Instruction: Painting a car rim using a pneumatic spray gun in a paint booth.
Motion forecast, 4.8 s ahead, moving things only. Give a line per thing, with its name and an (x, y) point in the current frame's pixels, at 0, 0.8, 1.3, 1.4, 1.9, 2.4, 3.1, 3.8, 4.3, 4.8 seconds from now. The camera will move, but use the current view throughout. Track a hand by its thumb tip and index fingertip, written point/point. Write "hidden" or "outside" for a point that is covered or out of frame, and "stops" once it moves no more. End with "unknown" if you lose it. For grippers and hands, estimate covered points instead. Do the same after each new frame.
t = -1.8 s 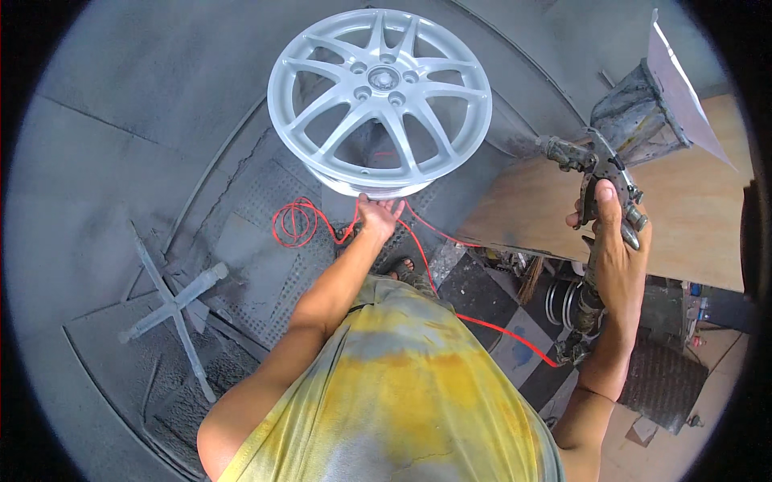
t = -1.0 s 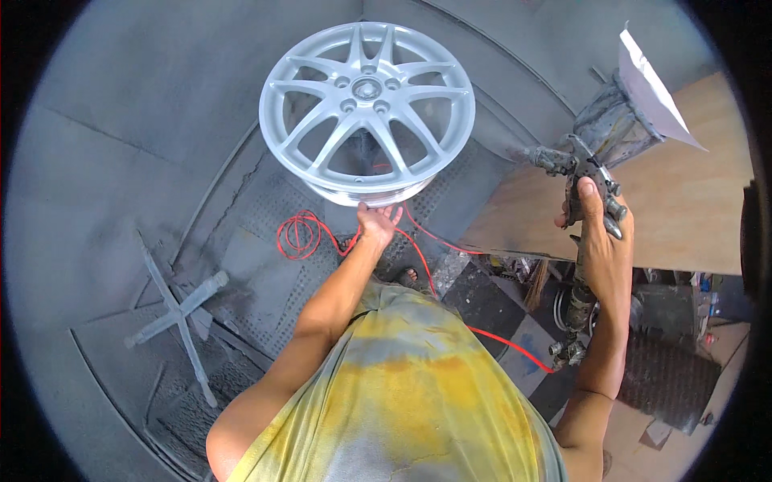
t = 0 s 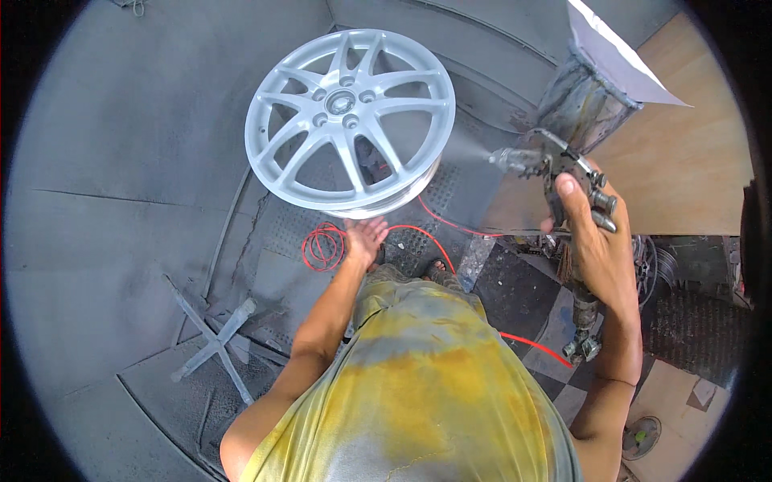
silver alloy car rim: (347, 118) (344, 116) (342, 119) (344, 116) (353, 116) (364, 118) (366, 114) (363, 116) (357, 114) (356, 115)
metal spray gun with paint cup: (564, 163) (547, 172) (562, 151) (567, 148) (539, 97) (516, 40) (283, 38) outside (516, 34) (544, 110)
left hand: (341, 217)/(367, 215) (312, 211)/(336, 210) (329, 215)/(354, 209) (314, 206)/(336, 201) (293, 200)/(320, 194) (286, 163)/(300, 158) (388, 225)/(396, 222) (355, 225)/(362, 222) (353, 221)/(361, 218) (382, 235)/(385, 238)
right hand: (561, 173)/(556, 189) (546, 185)/(538, 195) (557, 166)/(555, 176) (559, 163)/(557, 179) (534, 114)/(531, 137) (501, 57)/(513, 92) (267, 55)/(306, 61) outside/(424, 5) (491, 34)/(516, 61) (531, 112)/(540, 127)

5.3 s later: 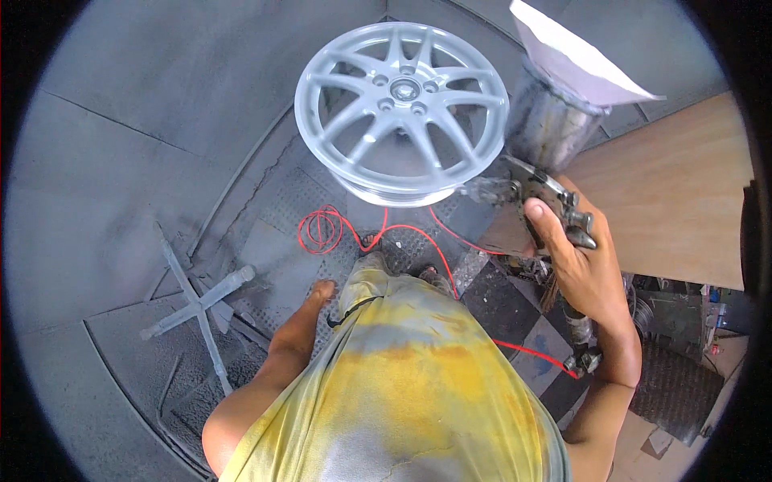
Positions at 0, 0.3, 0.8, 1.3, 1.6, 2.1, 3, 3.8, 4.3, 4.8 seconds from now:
silver alloy car rim: (403, 106) (409, 107) (404, 109) (404, 110) (404, 112) (403, 113) (402, 106) (384, 106) (392, 106) (397, 108)
metal spray gun with paint cup: (540, 188) (521, 78) (554, 136) (498, 99) (558, 106) (531, 151) (507, 14) (615, 128) (588, 100) (610, 115)
left hand: (334, 282)/(337, 284) (344, 251)/(347, 252) (323, 164)/(341, 166) (359, 194)/(386, 194) (292, 129)/(313, 137) (321, 230)/(333, 246) (335, 268)/(344, 274) (352, 268)/(358, 273) (363, 215)/(387, 211) (324, 185)/(344, 179)
right hand: (532, 197)/(538, 214) (507, 89)/(512, 106) (542, 141)/(544, 160) (490, 115)/(491, 133) (544, 110)/(546, 131) (525, 154)/(523, 174) (489, 14)/(499, 44) (607, 133)/(600, 134) (584, 109)/(573, 132) (599, 122)/(597, 138)

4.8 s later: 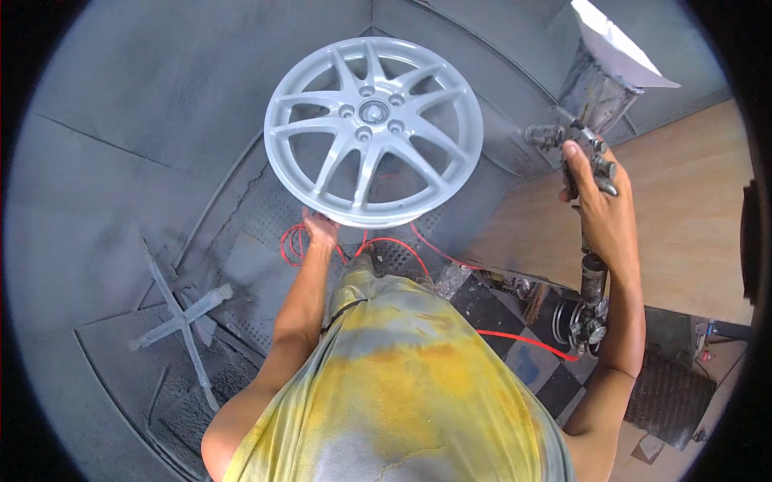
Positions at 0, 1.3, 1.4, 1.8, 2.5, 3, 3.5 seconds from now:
silver alloy car rim: (374, 125) (388, 135) (387, 133) (389, 130) (381, 124) stops
metal spray gun with paint cup: (581, 137) (465, 44) (408, 32) (346, 17) (530, 41) (577, 179) (455, 104)
left hand: (301, 203)/(322, 196) (298, 169)/(303, 165) (308, 190)/(312, 189) (368, 247)/(371, 254) (296, 189)/(308, 194) (384, 230)/(388, 230) (351, 238)/(361, 245)
right hand: (567, 145)/(566, 162) (447, 52)/(452, 73) (398, 42)/(412, 66) (326, 25)/(348, 32) (507, 43)/(523, 68) (566, 186)/(562, 186) (451, 126)/(461, 141)

